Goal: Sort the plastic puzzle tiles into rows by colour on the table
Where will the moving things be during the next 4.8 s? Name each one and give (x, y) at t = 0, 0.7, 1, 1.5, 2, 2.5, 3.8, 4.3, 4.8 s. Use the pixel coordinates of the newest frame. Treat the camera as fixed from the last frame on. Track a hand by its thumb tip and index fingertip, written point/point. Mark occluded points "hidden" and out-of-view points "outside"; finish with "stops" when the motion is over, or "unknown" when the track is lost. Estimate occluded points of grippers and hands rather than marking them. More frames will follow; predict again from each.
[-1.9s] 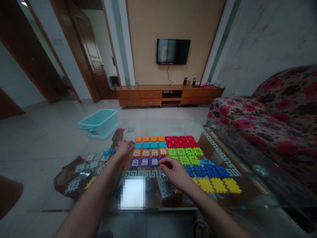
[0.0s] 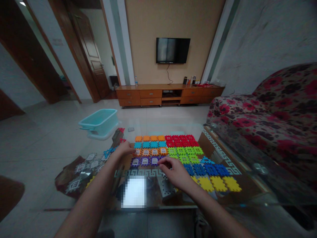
left hand: (134, 151)/(130, 152) (134, 150)/(130, 151) (134, 150)/(130, 152) (134, 150)/(130, 152) (134, 150)/(130, 151) (135, 145)/(134, 142) (138, 146)/(133, 141) (123, 154)/(119, 150) (100, 163)/(93, 158)
right hand: (161, 165)/(158, 164) (161, 166)/(157, 165) (161, 166)/(157, 165) (161, 167)/(157, 166) (161, 167)/(157, 167) (161, 168)/(157, 167) (160, 168)/(156, 168) (159, 169)/(156, 169) (164, 179)/(161, 179)

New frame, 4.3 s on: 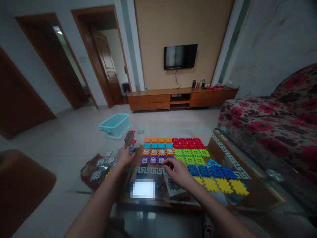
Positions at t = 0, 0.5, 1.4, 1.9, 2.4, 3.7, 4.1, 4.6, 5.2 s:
left hand: (134, 153)/(131, 149) (115, 159)/(110, 155) (119, 166)/(118, 160) (119, 165)/(119, 160) (120, 164)/(119, 159) (129, 159)/(128, 153) (134, 155)/(137, 148) (134, 155)/(135, 150) (148, 151)/(146, 147)
right hand: (165, 167)/(162, 166) (169, 175)/(167, 176) (171, 176)/(170, 178) (171, 175)/(170, 176) (173, 172)/(172, 175) (172, 173)/(171, 175) (176, 167)/(175, 169) (174, 169)/(173, 171) (170, 166)/(168, 166)

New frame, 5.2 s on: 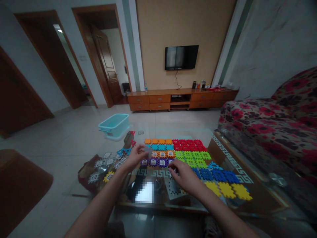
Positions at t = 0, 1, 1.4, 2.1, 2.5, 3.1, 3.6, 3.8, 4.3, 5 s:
grey square puzzle tile: (144, 151) (167, 163) (170, 159) (164, 168) (162, 168) (166, 166) (169, 158) (171, 158) (167, 162) (166, 165)
small grey puzzle tile: (141, 132) (141, 132) (141, 132) (141, 132) (138, 136) (140, 143) (159, 158) (164, 161) (165, 163) (165, 166)
left hand: (149, 152)/(146, 148) (157, 155)/(157, 150) (138, 144)/(139, 142) (140, 137)/(141, 133) (140, 138)/(137, 135) (141, 144)/(144, 142) (155, 162)/(160, 158) (160, 164)/(164, 161) (161, 167)/(165, 159) (166, 172)/(162, 168)
right hand: (171, 169)/(169, 169) (169, 163)/(168, 163) (171, 156)/(171, 156) (164, 164)/(162, 166) (162, 164)/(161, 166) (164, 166)/(162, 166) (171, 158)/(171, 157) (174, 159)/(173, 157) (171, 166)/(167, 163) (168, 174)/(167, 156)

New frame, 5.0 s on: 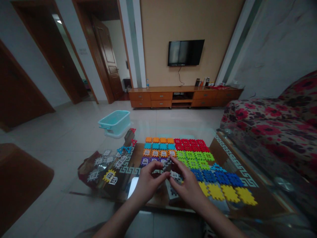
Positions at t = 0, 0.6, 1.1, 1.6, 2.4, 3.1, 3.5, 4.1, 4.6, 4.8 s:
grey square puzzle tile: (168, 166) (170, 168) (170, 168) (170, 171) (170, 172) (171, 173) (168, 170) (170, 167) (167, 173) (167, 172)
left hand: (168, 174)/(164, 170) (169, 173)/(166, 174) (169, 177)/(166, 172) (169, 175)/(167, 175) (170, 175)/(168, 173) (168, 174)/(173, 178) (162, 171)/(170, 172) (167, 172)/(170, 169) (168, 169)/(169, 171) (167, 169)/(169, 172)
right hand: (171, 176)/(170, 157) (172, 180)/(169, 155) (172, 179)/(168, 157) (171, 181)/(167, 160) (173, 181)/(168, 163) (173, 181)/(169, 160) (173, 179)/(170, 161) (176, 175)/(173, 160) (174, 180)/(170, 164) (174, 180)/(170, 164)

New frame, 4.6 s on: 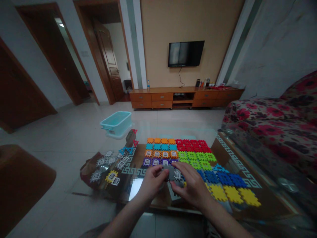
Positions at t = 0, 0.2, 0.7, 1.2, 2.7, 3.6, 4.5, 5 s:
grey square puzzle tile: (169, 173) (169, 173) (169, 172) (170, 173) (171, 167) (167, 177) (164, 185) (160, 186)
left hand: (170, 170)/(171, 171) (169, 170)/(171, 172) (168, 168)/(170, 172) (170, 171)/(172, 174) (164, 172)/(169, 172) (159, 183)/(160, 187) (157, 192)/(158, 195) (154, 198)/(155, 191)
right hand: (176, 180)/(172, 164) (176, 180)/(172, 164) (174, 171)/(172, 166) (174, 169)/(173, 173) (177, 164)/(176, 172) (171, 173)/(171, 179) (172, 191)/(169, 178) (175, 186)/(172, 176)

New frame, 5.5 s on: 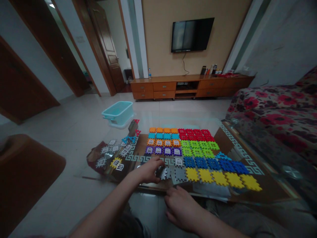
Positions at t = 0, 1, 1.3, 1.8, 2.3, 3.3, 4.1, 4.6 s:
left hand: (159, 183)/(165, 168) (165, 182)/(170, 169) (166, 182)/(170, 169) (162, 182)/(167, 168) (161, 182)/(166, 168) (164, 182)/(168, 168) stops

